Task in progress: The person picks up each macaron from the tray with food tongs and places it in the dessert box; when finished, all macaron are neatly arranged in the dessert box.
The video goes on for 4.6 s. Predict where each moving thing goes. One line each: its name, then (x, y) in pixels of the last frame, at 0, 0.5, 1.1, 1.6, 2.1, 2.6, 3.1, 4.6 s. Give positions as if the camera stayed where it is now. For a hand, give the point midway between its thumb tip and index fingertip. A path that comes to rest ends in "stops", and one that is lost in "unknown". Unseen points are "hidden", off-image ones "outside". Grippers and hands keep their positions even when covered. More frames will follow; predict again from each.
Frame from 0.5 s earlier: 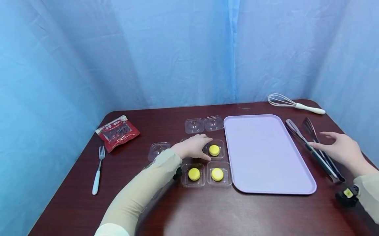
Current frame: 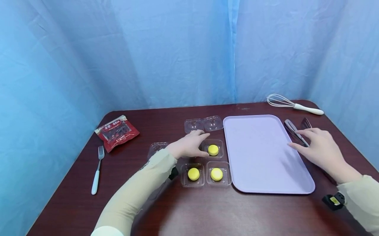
clear plastic domed lid: hidden (148, 184) (148, 184) (148, 184) (146, 180) (144, 177) (147, 165) (193, 155)
left hand: (212, 144) (197, 149) (176, 165) (160, 179) (158, 182) (152, 175) (153, 162) (196, 149)
right hand: (294, 139) (266, 148) (241, 153) (229, 159) (220, 161) (212, 164) (206, 163) (204, 160)

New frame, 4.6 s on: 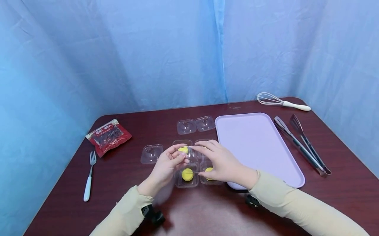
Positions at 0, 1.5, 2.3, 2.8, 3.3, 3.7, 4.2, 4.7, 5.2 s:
clear plastic domed lid: (187, 155) (210, 172) stops
left hand: (190, 149) (206, 171) (209, 171) (211, 172) (210, 172) (208, 168) (191, 159) (171, 147) (160, 151)
right hand: (199, 160) (214, 171) (217, 172) stops

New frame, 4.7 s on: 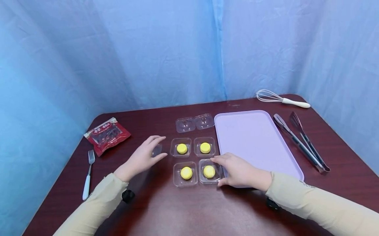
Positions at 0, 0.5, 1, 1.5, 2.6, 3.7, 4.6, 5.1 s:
clear plastic domed lid: (152, 152) (152, 152) (151, 153) (151, 152) (148, 146) (174, 137) (190, 144) (190, 145)
left hand: (170, 146) (159, 150) (158, 154) (157, 157) (151, 140) (170, 132) (191, 134) (189, 136)

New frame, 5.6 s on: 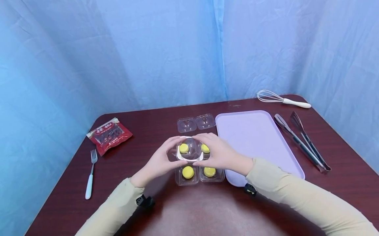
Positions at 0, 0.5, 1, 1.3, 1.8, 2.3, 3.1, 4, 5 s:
clear plastic domed lid: (189, 149) (185, 158) (185, 168) (185, 172) stops
left hand: (191, 150) (184, 158) (185, 168) (186, 171) (186, 173) stops
right hand: (196, 150) (191, 158) (189, 167) (190, 171) (191, 173) (191, 172) (192, 175) (191, 174) (212, 131)

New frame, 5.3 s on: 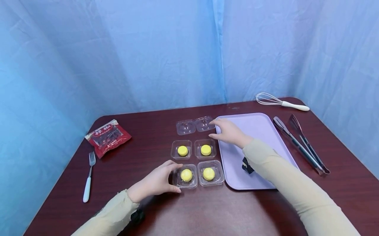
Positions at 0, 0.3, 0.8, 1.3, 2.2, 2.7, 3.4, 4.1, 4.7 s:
clear plastic domed lid: (205, 124) (205, 124) (205, 124) (205, 124) (205, 125) (208, 125) (201, 131) (203, 138) (203, 139)
left hand: (185, 177) (185, 177) (185, 177) (185, 177) (185, 177) (184, 162) (197, 141) (202, 141) (203, 141)
right hand: (212, 130) (211, 127) (211, 128) (212, 129) (213, 127) (214, 119) (210, 124) stops

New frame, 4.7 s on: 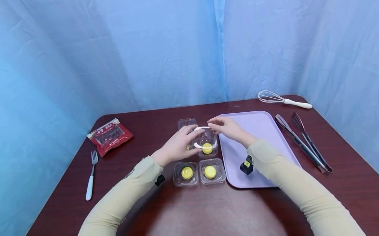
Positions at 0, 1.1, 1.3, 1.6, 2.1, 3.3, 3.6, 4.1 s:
clear plastic domed lid: (205, 138) (206, 141) (207, 142) (207, 143) (207, 147) stops
left hand: (205, 140) (205, 141) (205, 141) (207, 143) (207, 146) stops
right hand: (211, 124) (214, 139) (215, 140) (215, 142) (214, 146) stops

